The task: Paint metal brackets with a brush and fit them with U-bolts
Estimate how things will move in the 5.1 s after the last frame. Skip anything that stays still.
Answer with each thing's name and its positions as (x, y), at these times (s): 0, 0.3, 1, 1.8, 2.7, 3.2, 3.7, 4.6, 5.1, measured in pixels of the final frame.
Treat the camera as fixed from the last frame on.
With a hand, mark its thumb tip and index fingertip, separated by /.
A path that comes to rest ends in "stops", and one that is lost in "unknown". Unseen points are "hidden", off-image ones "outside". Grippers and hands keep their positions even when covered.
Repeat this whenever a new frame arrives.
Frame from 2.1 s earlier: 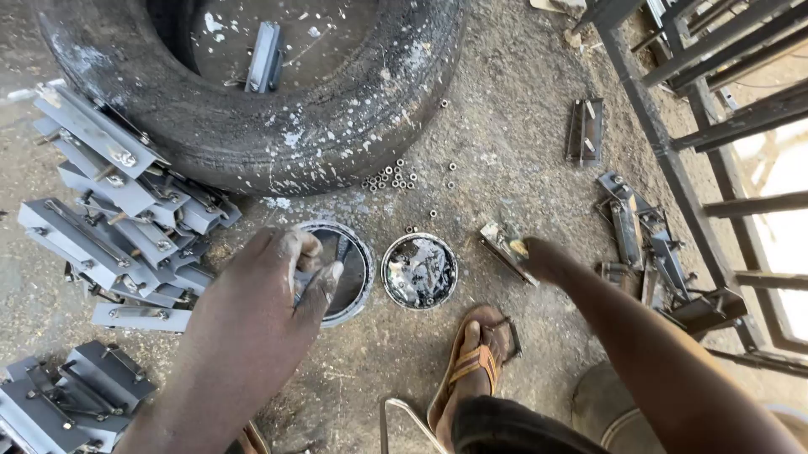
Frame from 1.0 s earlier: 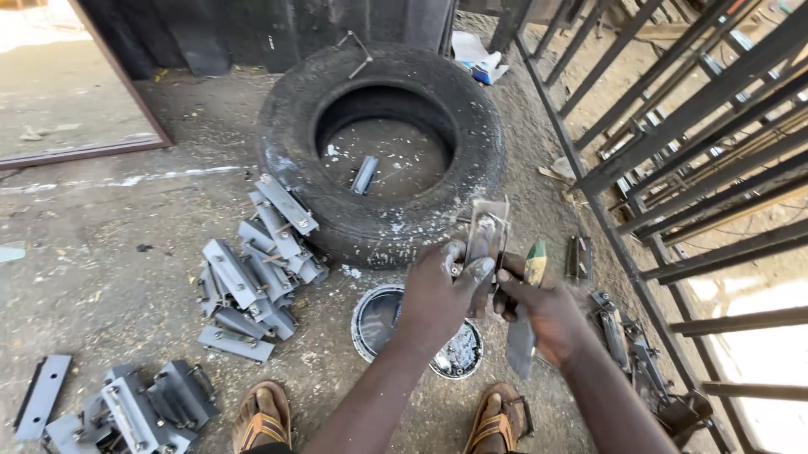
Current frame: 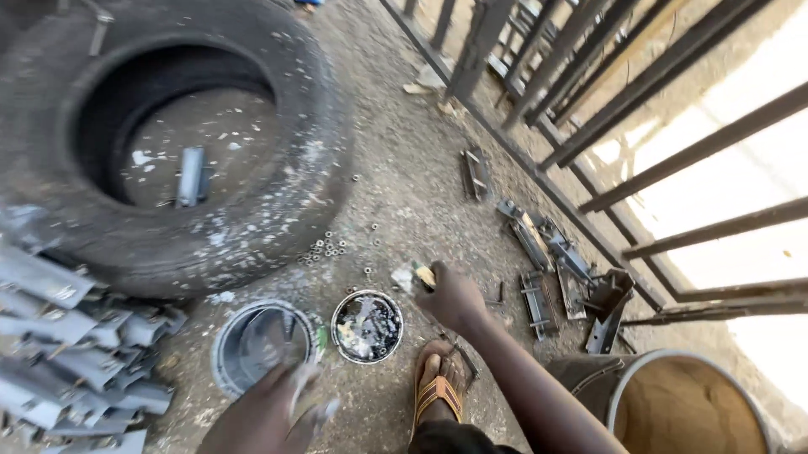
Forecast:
paintbrush with green-tipped wooden handle: (424, 275) (519, 282) (424, 307) (147, 396) (104, 420) outside (123, 366) (69, 389) outside
bare metal bracket with bolts: (409, 281) (461, 303) stops
metal angle bracket with holes: (537, 305) (518, 287) (370, 290) outside outside outside (31, 380) outside outside
square metal U-bolt: (526, 306) (489, 302) (385, 289) outside outside outside outside outside hidden
left hand: (333, 404)/(323, 372) (304, 408)/(297, 375) (220, 414)/(232, 401) (44, 356)/(89, 337) outside/(13, 343) outside (60, 351)/(123, 314) (23, 415)/(32, 359) outside
right hand: (417, 299)/(430, 278) (517, 292)/(522, 297) (389, 309)/(396, 305) (41, 397)/(76, 381) outside/(38, 387) (25, 429)/(17, 446) (20, 445)/(123, 368) (23, 433)/(47, 431) outside

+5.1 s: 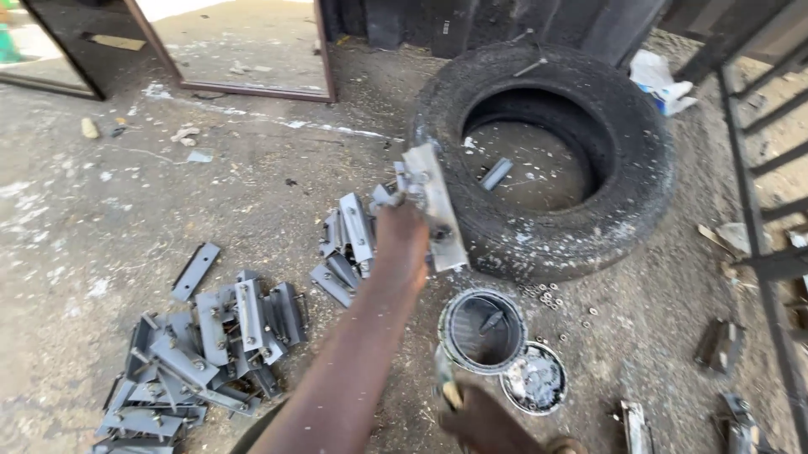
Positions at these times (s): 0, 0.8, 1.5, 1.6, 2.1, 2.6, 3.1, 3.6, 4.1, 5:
paintbrush with green-tipped wooden handle: (449, 388) (561, 327) (575, 318) (569, 314) (539, 299) (535, 296) (515, 302) (490, 316) (481, 310) (491, 323)
metal angle bracket with holes: (434, 208) (495, 237) (550, 264) (547, 260) (492, 191) (485, 209) (504, 215) (514, 198) (506, 198) (507, 189)
left hand: (410, 217)/(429, 202) (476, 226)/(488, 247) (554, 276)/(546, 284) (553, 261)/(546, 276) (493, 230)/(498, 229) (476, 227)/(495, 240) (497, 225)/(506, 238) (498, 217)/(502, 213) (490, 217)/(498, 214) (491, 211)/(500, 209)
right hand: (438, 413)/(437, 403) (551, 283)/(522, 296) (561, 269)/(555, 279) (559, 259)/(547, 272) (542, 283)/(532, 298) (551, 278)/(526, 296) (512, 304)/(515, 306) (485, 317)/(488, 321) (466, 315)/(473, 327) (479, 327)/(484, 332)

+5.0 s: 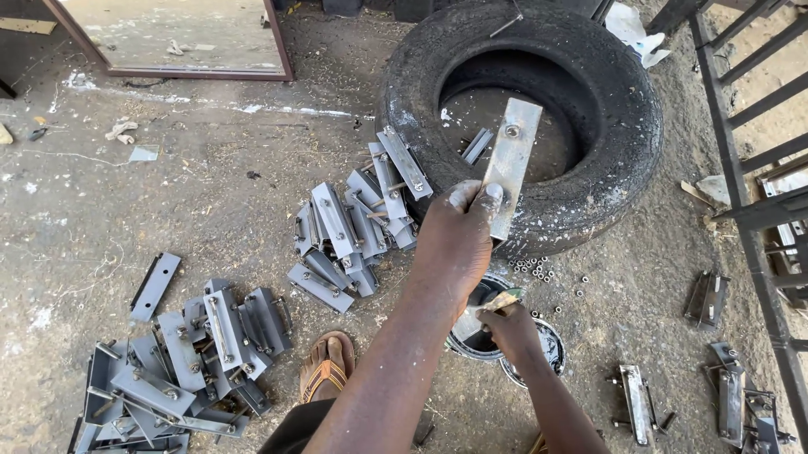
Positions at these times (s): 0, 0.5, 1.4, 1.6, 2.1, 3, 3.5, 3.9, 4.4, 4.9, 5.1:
paintbrush with green-tipped wooden handle: (490, 309) (527, 309) (692, 234) (756, 212) (730, 220) (625, 295) (659, 282) (691, 259) (740, 251) (743, 240) (698, 246)
metal angle bracket with holes: (509, 168) (515, 164) (562, 257) (565, 253) (568, 250) (515, 198) (547, 204) (562, 224) (563, 231) (575, 241) (578, 248)
left hand: (494, 195)/(501, 190) (478, 179)/(498, 191) (534, 252)/(540, 261) (547, 249)/(544, 244) (558, 258)/(554, 248) (497, 216)/(509, 211) (520, 221)/(532, 223) (546, 233)/(548, 232) (547, 249)/(534, 248) (538, 285)/(546, 276) (539, 287)/(547, 277)
right hand: (477, 316)/(482, 319) (517, 314)/(521, 323) (690, 240)/(681, 225) (738, 218)/(735, 215) (701, 230)/(707, 213) (608, 316)/(598, 290) (645, 279)/(633, 280) (660, 278)/(664, 260) (704, 267)/(708, 256) (716, 242)/(708, 241) (685, 253)/(670, 249)

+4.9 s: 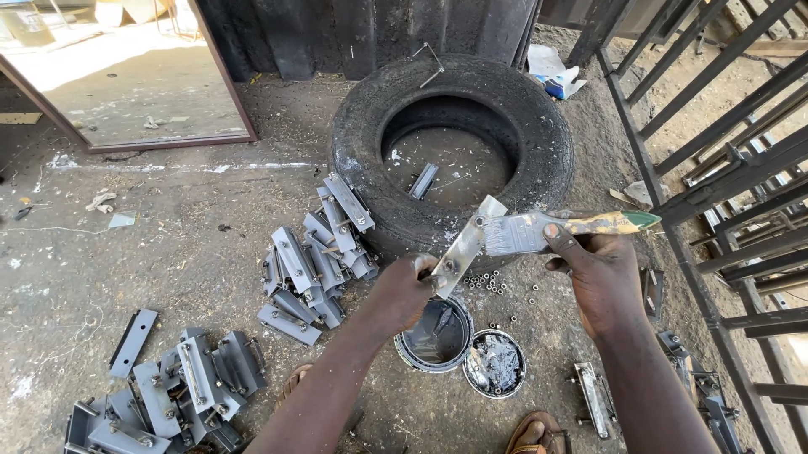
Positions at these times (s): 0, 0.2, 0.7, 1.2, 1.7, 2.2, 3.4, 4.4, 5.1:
paintbrush with green-tipped wooden handle: (568, 227) (538, 236) (499, 249) (496, 275) (572, 215) (585, 208) (494, 233) (504, 231) (505, 235)
metal angle bracket with holes: (466, 246) (467, 251) (464, 243) (463, 237) (464, 246) (473, 247) (455, 221) (459, 221) (449, 221)
left hand: (439, 285)/(449, 278) (438, 286)/(448, 279) (426, 272)/(434, 261) (432, 264)/(434, 251) (429, 264)/(433, 254) (425, 272)/(432, 264) (427, 249)/(432, 249) (413, 249)/(412, 243) (408, 248)/(408, 243)
right hand: (548, 231)/(549, 232) (525, 243)/(524, 242) (506, 259)/(506, 247) (501, 264)/(485, 257) (556, 221)/(569, 212) (562, 205)/(581, 197) (480, 240)/(489, 232) (498, 238)/(499, 225) (484, 237)/(493, 231)

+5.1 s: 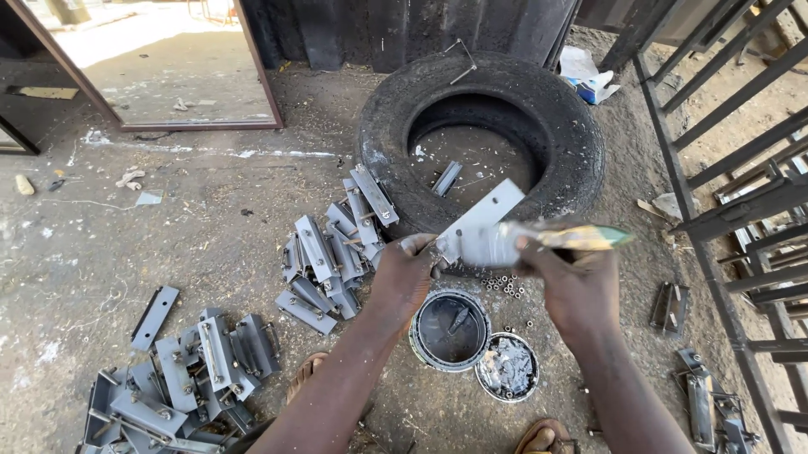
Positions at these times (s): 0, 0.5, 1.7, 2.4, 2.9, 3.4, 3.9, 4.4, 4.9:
paintbrush with green-tipped wooden handle: (543, 240) (579, 226) (553, 244) (471, 308) (448, 310) (521, 296) (563, 260) (563, 259) (638, 242)
metal angle bracket with holes: (480, 221) (492, 219) (495, 211) (462, 203) (439, 196) (460, 209) (496, 253) stops
left hand: (438, 245)/(436, 239) (447, 237)/(447, 229) (448, 236)/(444, 228) (426, 232)/(429, 224) (405, 220)/(414, 213) (421, 228)/(425, 220) (457, 259)/(462, 250) (451, 261)/(455, 248) (446, 262)/(462, 251)
right hand: (521, 240)/(531, 234) (553, 229)/(562, 227) (534, 246)/(541, 237) (470, 318)/(474, 319) (447, 312)/(446, 324) (523, 295)/(523, 292) (565, 268)/(566, 265) (555, 263)/(561, 255) (622, 244)/(633, 237)

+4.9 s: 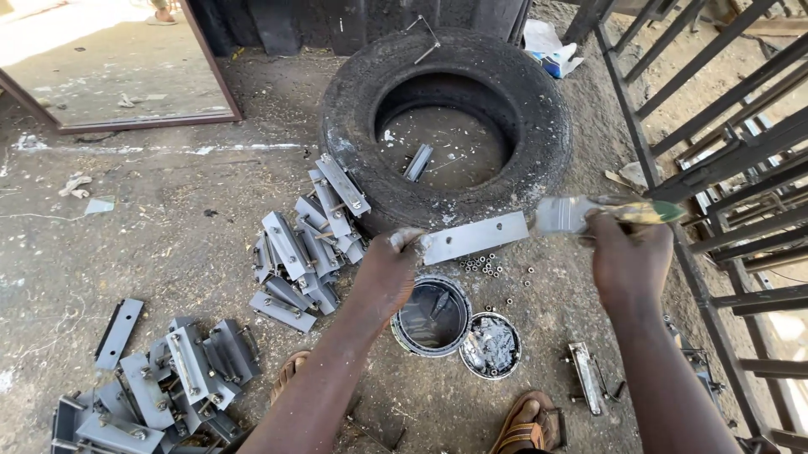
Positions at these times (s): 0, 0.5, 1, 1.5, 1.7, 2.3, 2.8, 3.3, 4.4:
paintbrush with green-tipped wooden handle: (606, 214) (585, 218) (544, 244) (580, 220) (546, 248) (551, 232) (483, 265) (479, 258) (443, 308)
metal angle bracket with holes: (473, 237) (466, 239) (465, 223) (467, 214) (467, 205) (484, 280) (451, 267) (443, 252) (403, 203)
left hand: (419, 250)/(434, 237) (422, 244)/(427, 237) (412, 241)/(416, 251) (414, 237)/(413, 249) (413, 240)/(410, 249) (428, 279)/(439, 284) (437, 279)/(441, 284) (446, 262)/(435, 277) (375, 226)/(396, 241)
right hand: (591, 217)/(601, 210) (571, 226)/(580, 215) (533, 251)/(529, 232) (557, 220)/(566, 209) (529, 255)/(526, 240) (542, 247)/(536, 241) (476, 277)/(479, 273) (477, 272)/(476, 264) (434, 307)/(437, 304)

